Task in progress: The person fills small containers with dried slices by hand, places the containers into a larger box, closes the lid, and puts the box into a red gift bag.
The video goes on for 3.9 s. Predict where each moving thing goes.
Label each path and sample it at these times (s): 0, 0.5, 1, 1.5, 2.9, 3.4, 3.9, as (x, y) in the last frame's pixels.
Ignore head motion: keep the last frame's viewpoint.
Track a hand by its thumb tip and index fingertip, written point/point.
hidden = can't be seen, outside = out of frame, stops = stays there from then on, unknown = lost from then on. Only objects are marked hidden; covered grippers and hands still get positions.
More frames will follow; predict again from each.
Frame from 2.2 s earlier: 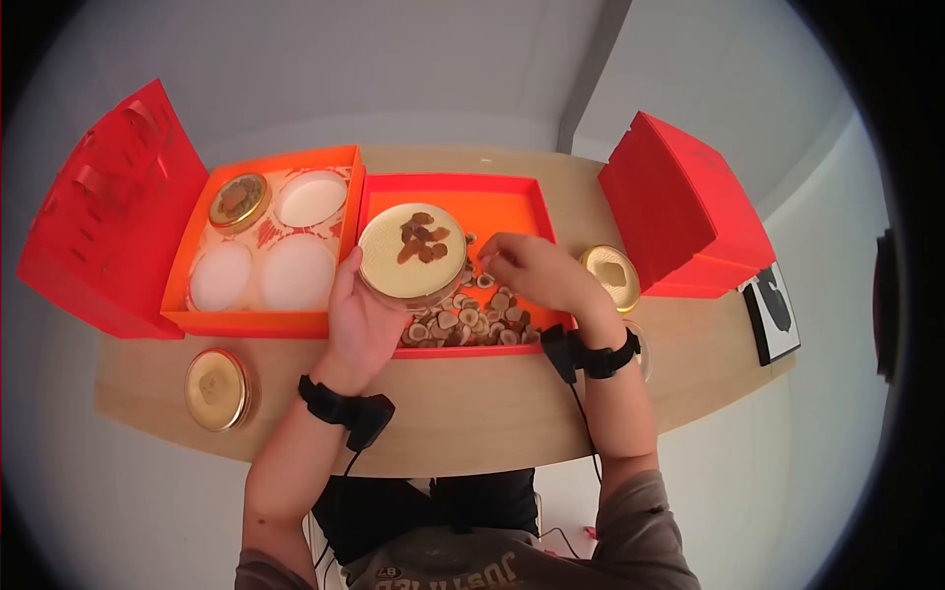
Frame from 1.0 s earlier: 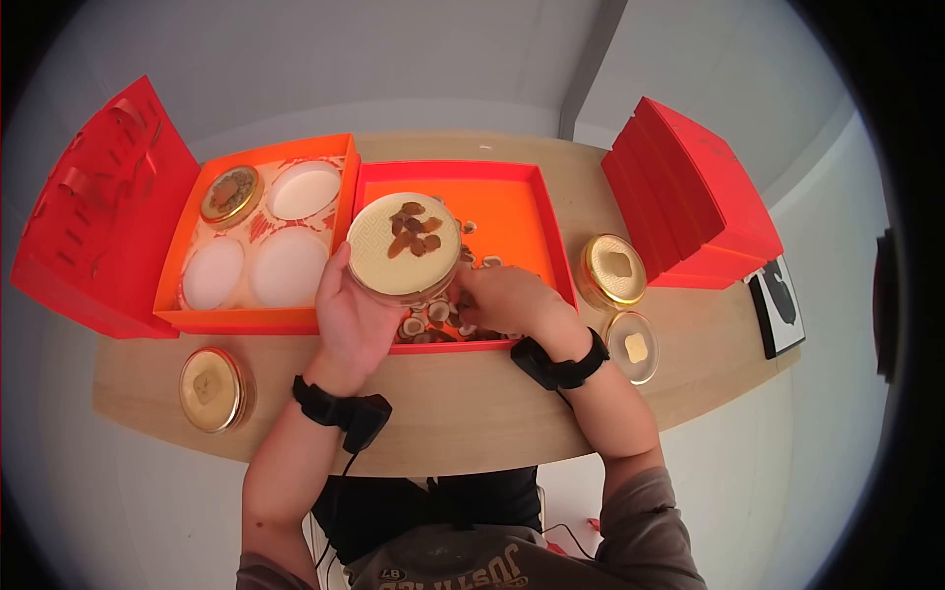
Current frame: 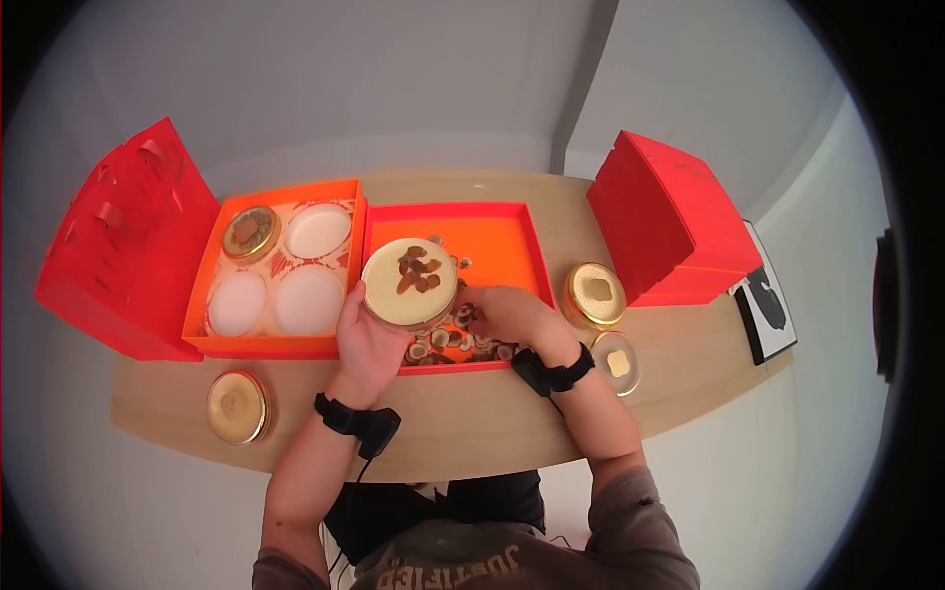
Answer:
right hand: (472, 325)/(461, 306) (480, 316)/(478, 308) (470, 326)/(467, 303) (469, 317)/(471, 315) (464, 278)/(466, 270) (478, 282)/(480, 278) (463, 341)/(455, 327)

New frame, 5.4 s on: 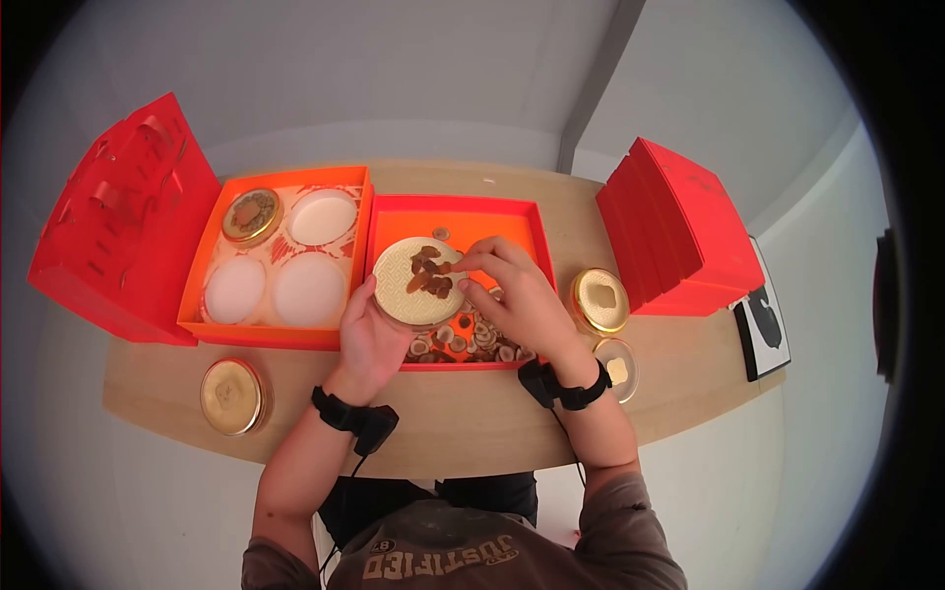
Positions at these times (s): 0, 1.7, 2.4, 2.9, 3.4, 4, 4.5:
right hand: (466, 286)/(459, 268) (461, 343)/(452, 337) (457, 335)/(450, 330) (452, 340)/(455, 332) (454, 341)/(455, 331) (452, 346)/(452, 339) (486, 280)/(487, 268)

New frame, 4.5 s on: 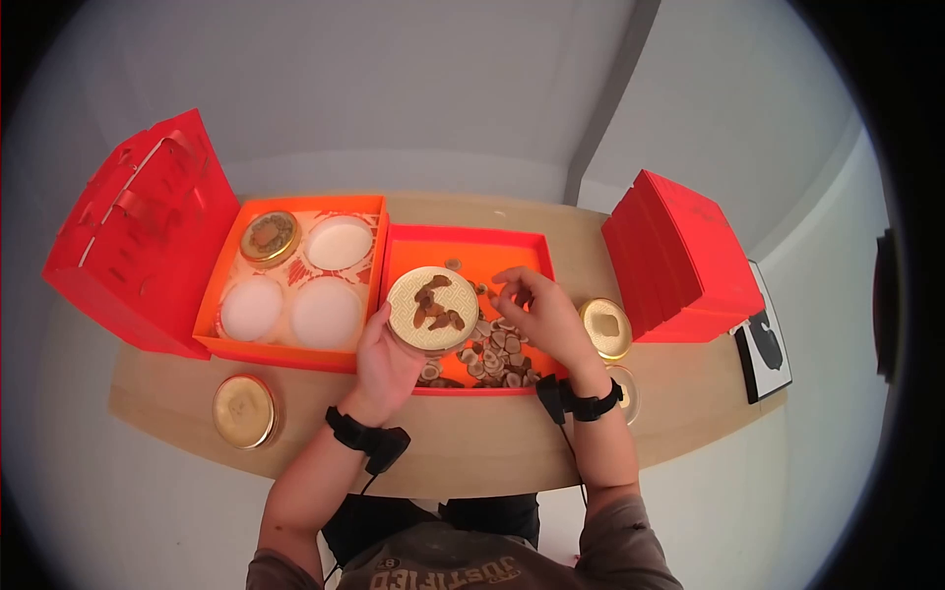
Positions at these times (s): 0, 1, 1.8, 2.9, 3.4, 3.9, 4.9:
long brown dried slice: hidden hidden hidden (486, 292) (464, 298) stops
right hand: (498, 309)/(498, 298) (494, 347)/(488, 339) (466, 368)/(463, 360) (496, 302)/(493, 296) (508, 290)/(507, 280) (461, 364)/(443, 359) (465, 367)/(466, 356)

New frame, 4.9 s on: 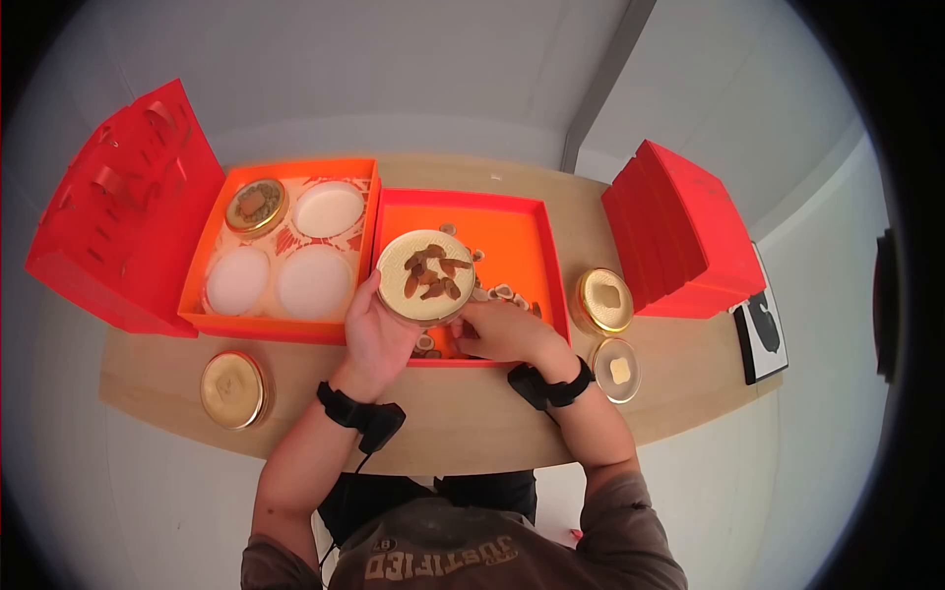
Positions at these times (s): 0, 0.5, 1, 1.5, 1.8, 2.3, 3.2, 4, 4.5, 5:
round clear container with cream liner: (425, 276) (429, 278) (428, 277) (429, 280) (429, 279) (429, 278) hidden (433, 280) (443, 289) (430, 280)
small brown dried slice: hidden hidden hidden hidden hidden hidden hidden (491, 276) (472, 285) hidden
right hand: (461, 338)/(462, 326) (475, 271)/(485, 263) (508, 273)/(505, 254) (504, 333)/(495, 316) (505, 303)/(497, 295) (523, 330)/(519, 320) (509, 327)/(505, 318) (506, 278)/(496, 278) (490, 294)/(482, 284) (513, 324)/(505, 308)

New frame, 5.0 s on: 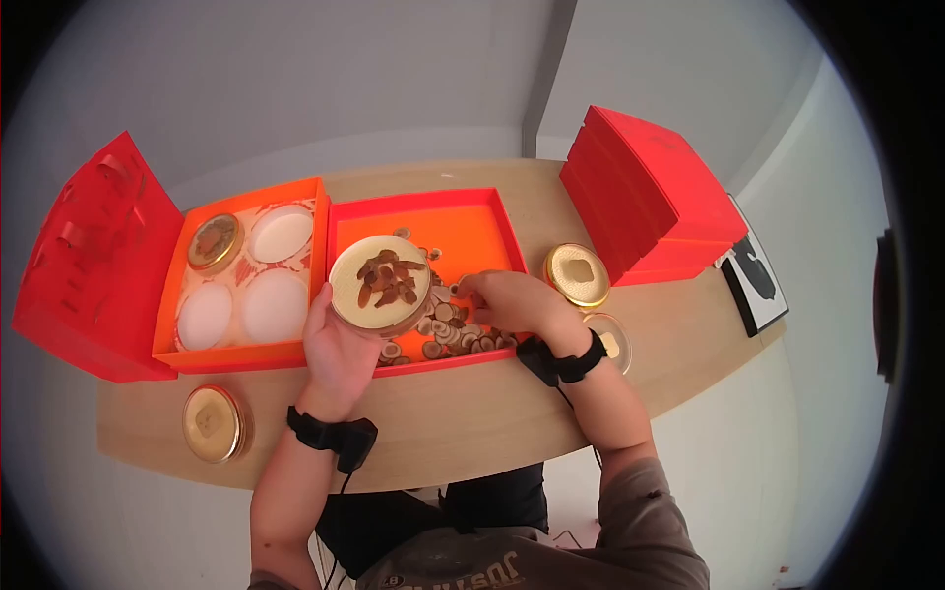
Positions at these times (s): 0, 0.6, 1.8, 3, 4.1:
round clear container with cream liner: (380, 283) hidden (388, 287) (400, 295) (382, 286)
round brown dried slice: hidden hidden (453, 259) (377, 304) (360, 297)
right hand: (478, 316)/(469, 302) (471, 296)/(470, 287) (466, 258)/(458, 254) (441, 276)/(430, 264) (465, 287)/(463, 283)

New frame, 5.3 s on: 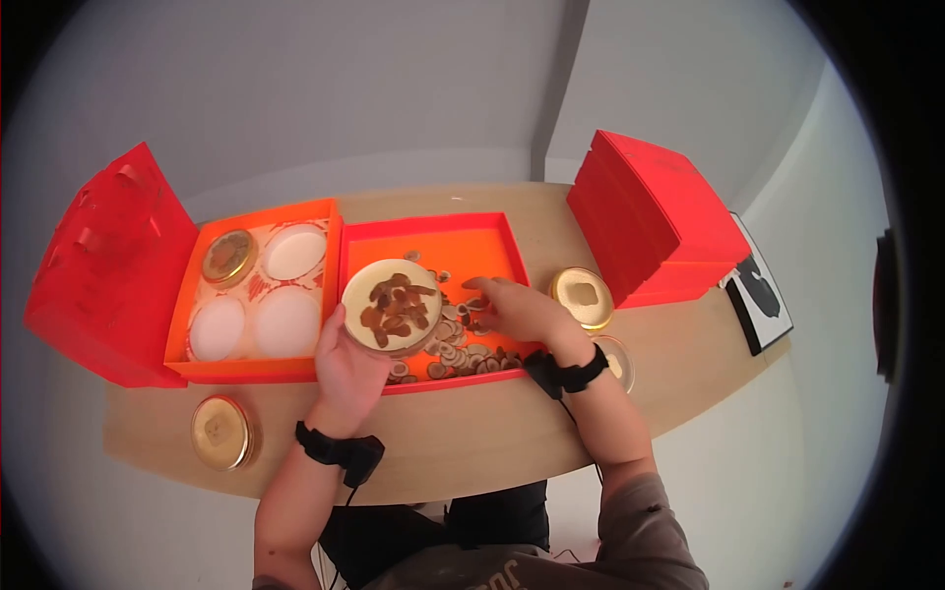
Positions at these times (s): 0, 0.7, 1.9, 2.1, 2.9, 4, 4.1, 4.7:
round clear container with cream liner: (391, 305) (395, 308) hidden hidden (398, 310) (420, 326) (418, 324) (407, 318)
round brown dried slice: (369, 317) (373, 318) hidden hidden (377, 320) (397, 330) (395, 330) (386, 327)
brown dried slice: hidden hidden hidden hidden (466, 307) (433, 307) stops
right hand: (481, 317)/(471, 289) (486, 336)/(479, 327) (494, 333)/(486, 318) (487, 330)/(479, 317) (481, 311)/(483, 306) (445, 314)/(442, 300) (450, 309)/(446, 299) (451, 308)/(437, 297)

